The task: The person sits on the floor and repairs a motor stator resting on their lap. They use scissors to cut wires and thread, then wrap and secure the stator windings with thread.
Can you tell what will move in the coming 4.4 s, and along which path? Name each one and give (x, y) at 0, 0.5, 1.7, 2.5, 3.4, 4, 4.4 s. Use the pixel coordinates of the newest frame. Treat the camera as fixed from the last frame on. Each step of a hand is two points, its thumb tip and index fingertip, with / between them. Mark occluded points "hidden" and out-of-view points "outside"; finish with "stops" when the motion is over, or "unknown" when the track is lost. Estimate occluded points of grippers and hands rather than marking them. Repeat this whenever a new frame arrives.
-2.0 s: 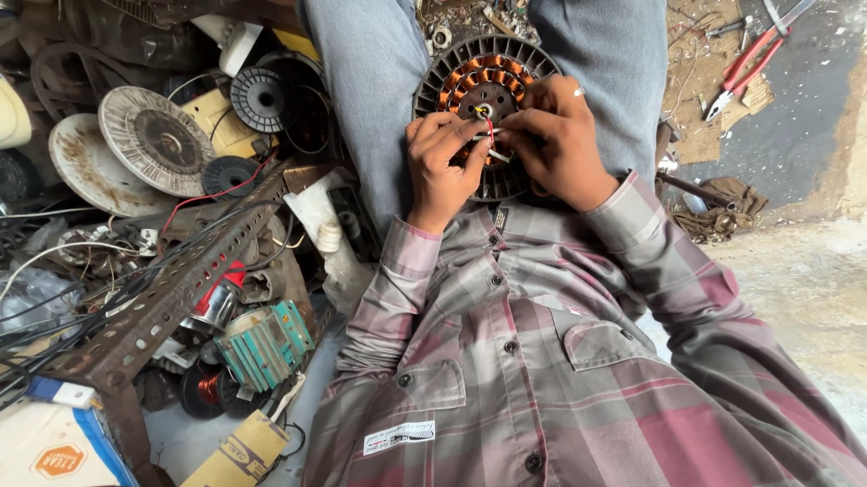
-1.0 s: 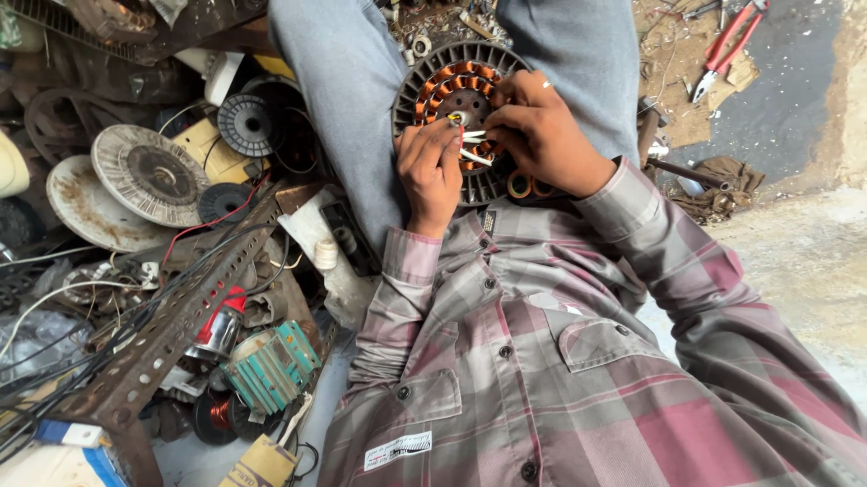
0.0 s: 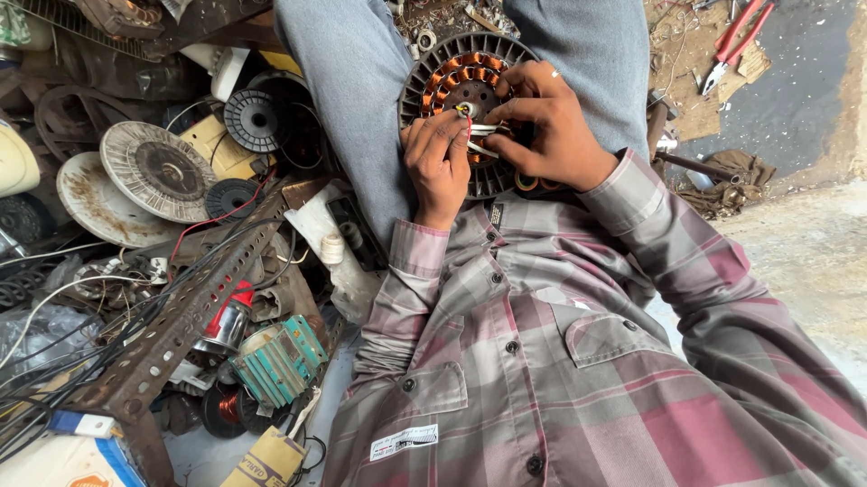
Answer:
left hand: (466, 125)/(466, 120) (463, 124)/(463, 122) (462, 99)/(455, 96) (459, 107)/(459, 107) (451, 106)/(449, 101) (435, 115)/(438, 117) (430, 116)/(432, 111)
right hand: (499, 144)/(491, 124) (489, 146)/(488, 122) (490, 121)/(499, 110) (503, 127)/(505, 113) (483, 130)/(498, 128) (487, 133)/(496, 126) (495, 134)/(505, 124)

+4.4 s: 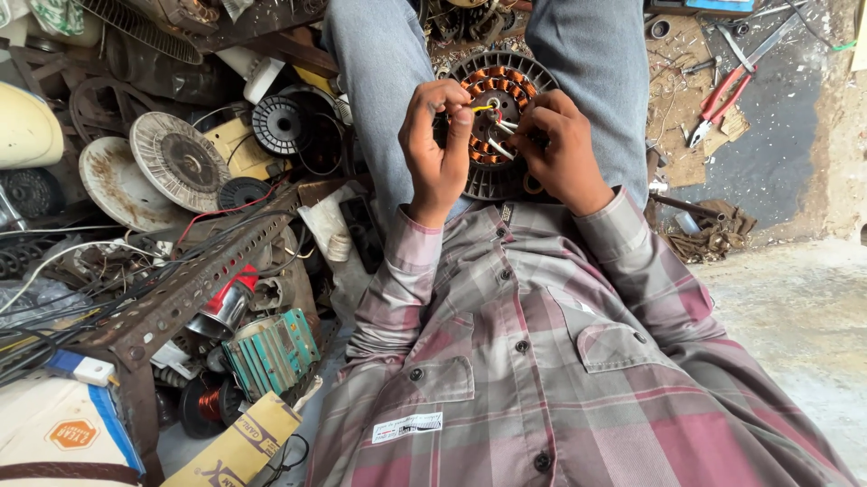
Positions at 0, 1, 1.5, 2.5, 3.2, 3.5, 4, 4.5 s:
orange-handled scissors: (534, 183) hidden hidden (576, 159) stops
white thread spool: (339, 246) (339, 246) (339, 246) (339, 246) (339, 246) (353, 245) (374, 227) (478, 246)
left hand: (463, 104)/(464, 102) (494, 111)/(481, 103) (517, 133)/(528, 111) (534, 275)/(532, 230) (405, 192)/(397, 193) (351, 250)/(339, 236) (392, 250)/(370, 204) (484, 262)/(485, 229)
right hand: (512, 142)/(523, 131) (504, 150)/(512, 142) (508, 145)/(516, 132) (585, 170)/(588, 149) (593, 47)/(608, 2) unknown

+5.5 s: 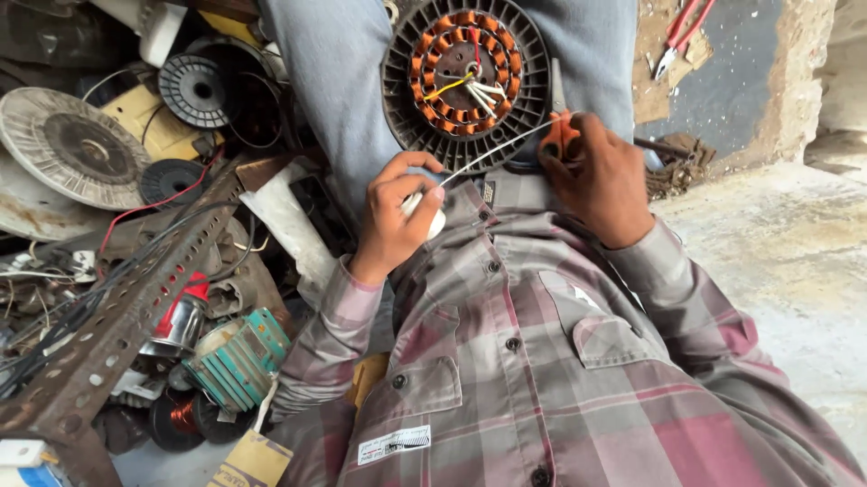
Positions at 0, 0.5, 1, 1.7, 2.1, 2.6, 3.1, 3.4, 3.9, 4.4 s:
orange-handled scissors: (561, 124) (684, 148) (501, 206) (524, 180) (567, 199) (471, 212) (482, 215) (473, 206) (520, 189) (531, 83)
white thread spool: (424, 216) (437, 207) (433, 187) (443, 181) stops
cut length of white thread: hidden hidden hidden hidden hidden hidden hidden hidden (483, 172) (518, 164)
left hand: (439, 189)/(435, 194) (444, 181)/(444, 178) (462, 179)/(458, 183) (432, 155)/(434, 160) (424, 155)/(426, 160) (419, 169)/(434, 173) (414, 161)/(428, 177) (432, 165)/(435, 183) (438, 182)/(438, 201) (465, 237)/(459, 184)
right hand: (545, 159)/(567, 135) (685, 160)/(691, 121) (514, 238)/(493, 214) (536, 207)/(522, 189) (577, 221)/(561, 195) (482, 240)/(466, 231) (488, 247)/(474, 241) (482, 236)/(473, 231) (527, 188)/(501, 196) (531, 108)/(539, 113)

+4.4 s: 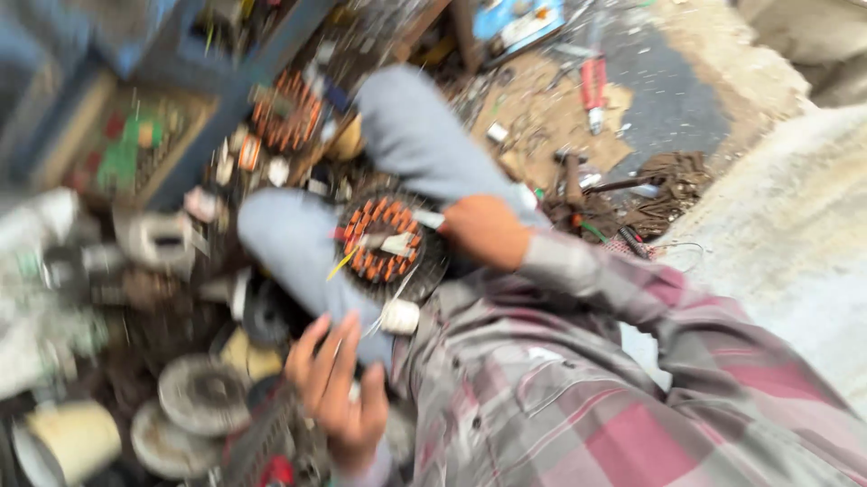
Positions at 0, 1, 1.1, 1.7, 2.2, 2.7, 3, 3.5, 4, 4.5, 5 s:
orange-handled scissors: (436, 222) (455, 236) stops
cut length of white thread: (393, 298) (420, 305) (419, 303) (428, 253) (434, 217) (416, 211) (412, 217) (411, 220) (403, 244) stops
left hand: (375, 362)/(356, 329) (412, 312)/(396, 306) (409, 309)/(391, 304) (368, 277)/(336, 261) (412, 257)/(374, 238) (412, 243)/(397, 241) (412, 241)/(400, 241) (410, 235)/(410, 238) (366, 288)/(364, 285) (358, 301)/(361, 296) (386, 268)/(388, 258)
right hand: (452, 234)/(462, 233) (440, 306)/(438, 302) (452, 288)/(449, 283) (518, 84)/(520, 84) (445, 207)/(445, 203) (417, 218)/(415, 208) (418, 214)/(415, 201) (418, 220)/(417, 202) (459, 156)/(448, 154) (451, 194)/(452, 189) (421, 213)/(426, 211)

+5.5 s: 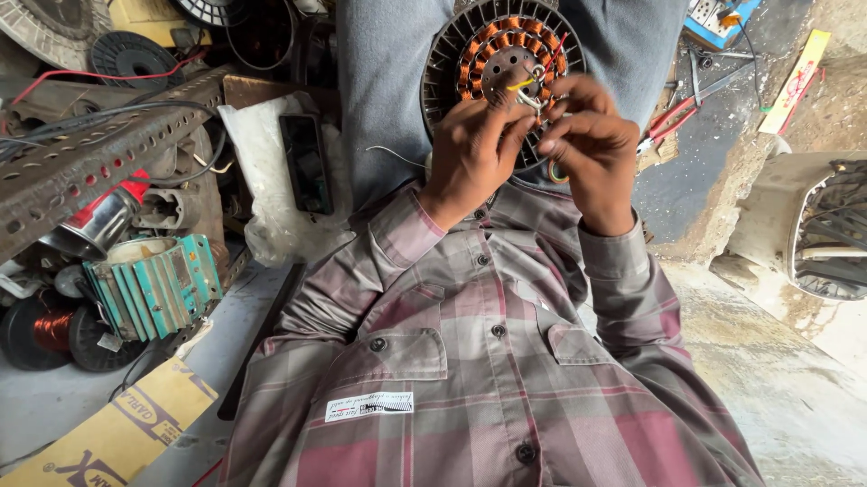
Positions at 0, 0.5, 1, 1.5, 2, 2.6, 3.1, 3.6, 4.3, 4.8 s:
left hand: (531, 121)/(522, 68) (525, 119)/(532, 72) (535, 130)/(527, 121) (487, 111)/(489, 118) (473, 129)/(467, 133) (518, 129)/(537, 90) (527, 145)/(548, 103) (533, 148)/(560, 111) (498, 112)/(514, 87) (456, 113)/(485, 120)
right hand: (539, 142)/(547, 133) (535, 129)/(542, 124) (547, 130)/(544, 125) (589, 59)/(607, 54) (574, 68)/(596, 82) (521, 150)/(561, 132) (533, 146)/(551, 137) (548, 153)/(546, 141) (588, 79)/(605, 80) (609, 78)/(626, 71)

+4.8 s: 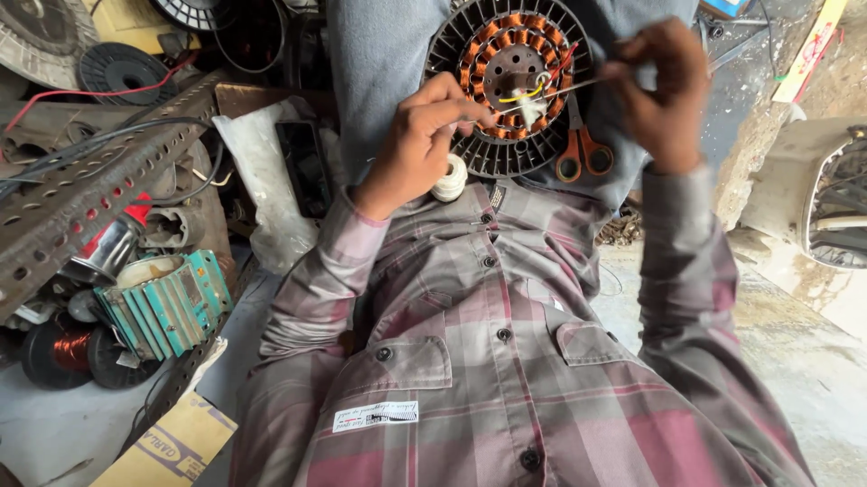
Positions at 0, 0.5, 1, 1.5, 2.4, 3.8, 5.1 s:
copper-wound motor stator: (515, 76) (515, 76) (515, 76) (521, 74) (548, 111) (518, 138) (517, 131)
left hand: (453, 115)/(484, 121) (524, 146)/(516, 123) (531, 137)/(518, 141) (543, 101)/(542, 56) (563, 140)/(560, 98) (574, 134)/(566, 92) (573, 127)/(566, 87)
right hand: (611, 66)/(628, 58) (571, 107)/(571, 101) (564, 87)/(567, 88) (547, 82)/(552, 66) (553, 116)/(567, 92) (562, 166)/(572, 149) (563, 157)/(567, 144)

